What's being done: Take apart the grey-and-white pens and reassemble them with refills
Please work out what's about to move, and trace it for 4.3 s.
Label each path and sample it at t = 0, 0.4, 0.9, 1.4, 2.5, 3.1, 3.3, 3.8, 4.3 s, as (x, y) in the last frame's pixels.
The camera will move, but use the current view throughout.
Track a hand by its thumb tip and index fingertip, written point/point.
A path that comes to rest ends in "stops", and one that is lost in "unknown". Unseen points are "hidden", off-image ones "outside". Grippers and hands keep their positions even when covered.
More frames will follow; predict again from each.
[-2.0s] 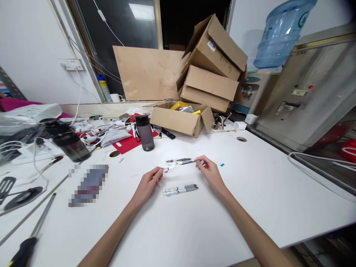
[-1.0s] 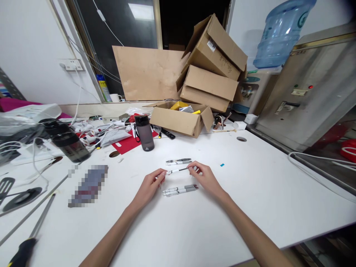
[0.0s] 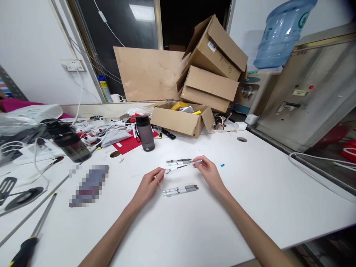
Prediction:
grey-and-white pen: (172, 169) (173, 170) (178, 171) (178, 171) (179, 172) stops
grey pen grip section: (197, 162) (195, 164) (189, 168) (189, 170) (187, 171) stops
right hand: (195, 162)/(194, 162) (194, 164)/(193, 163) (189, 170)/(185, 169) (189, 170)/(185, 169) (190, 170)/(186, 169) (191, 169)/(186, 171) (190, 172)/(186, 170) (191, 171)/(187, 168) (190, 168)/(187, 170)

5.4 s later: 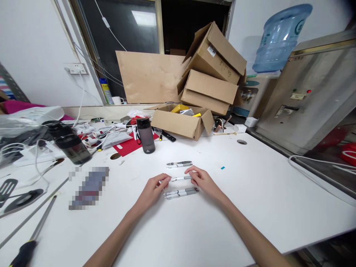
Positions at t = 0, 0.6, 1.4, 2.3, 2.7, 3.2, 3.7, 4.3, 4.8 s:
grey-and-white pen: (181, 178) (181, 178) (180, 177) (179, 183) (197, 166) (206, 170) stops
grey pen grip section: (187, 177) (187, 178) (188, 176) (189, 174) (189, 172) (198, 175) stops
left hand: (170, 177)/(171, 186) (170, 177)/(167, 189) (170, 176)/(175, 175) (178, 185)/(179, 193) (173, 181)/(176, 185) (167, 177)/(171, 180) stops
right hand: (190, 172)/(186, 175) (190, 174)/(185, 176) (190, 171)/(185, 173) (182, 178)/(180, 179) (211, 155)/(208, 156) (218, 157)/(219, 158) stops

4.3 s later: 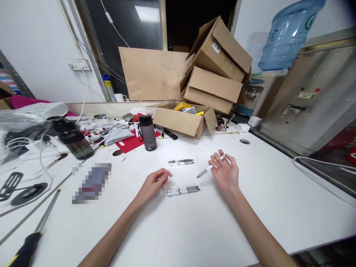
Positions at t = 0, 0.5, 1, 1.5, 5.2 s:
grey-and-white pen: (210, 167) (209, 168) (200, 168) (181, 184) (180, 186)
left hand: (168, 174)/(172, 178) (168, 174)/(171, 178) (171, 176)/(175, 178) (180, 183)/(181, 184) (174, 171)/(175, 171)
right hand: (223, 155)/(224, 156) (222, 156)/(223, 157) (200, 163)/(198, 159) (183, 185)/(181, 183) unknown

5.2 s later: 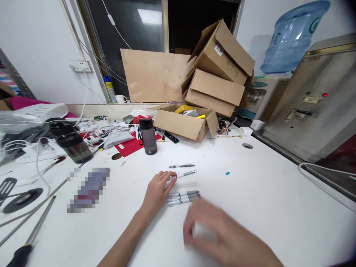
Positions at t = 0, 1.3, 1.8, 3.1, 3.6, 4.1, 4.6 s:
grey-and-white pen: (184, 174) (181, 178) (180, 176) (180, 180) (178, 177) (178, 176) (176, 175)
grey pen grip section: (190, 173) (188, 178) (187, 175) (189, 177) (192, 171) (197, 169) (202, 166)
left hand: (174, 178)/(176, 178) (171, 177)/(173, 185) (171, 176)/(169, 188) (173, 179)/(172, 190) (172, 177)/(176, 185) (172, 177)/(173, 186) (171, 176)/(174, 182)

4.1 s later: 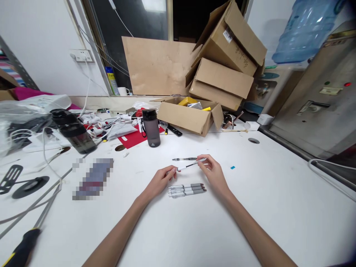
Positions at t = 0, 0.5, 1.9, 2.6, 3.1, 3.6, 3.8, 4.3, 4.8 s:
thin black pen refill: (191, 165) (190, 164) (195, 158) stops
right hand: (199, 161)/(198, 160) (208, 156)/(206, 157) (205, 159)/(203, 160) stops

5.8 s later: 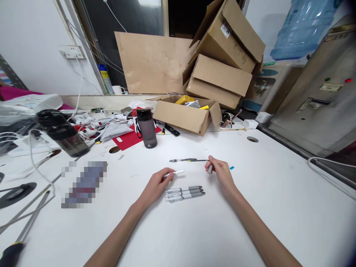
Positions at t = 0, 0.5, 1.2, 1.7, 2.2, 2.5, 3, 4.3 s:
grey pen grip section: (210, 168) (206, 167) (204, 166) (206, 166) (205, 166) (205, 166) (203, 167) (206, 166)
right hand: (210, 155)/(206, 169) (206, 158)/(203, 166) (203, 161)/(202, 164) (205, 159)/(204, 163) (204, 159)/(203, 164) (205, 159)/(203, 164) (203, 160)/(201, 165) (205, 158)/(203, 162)

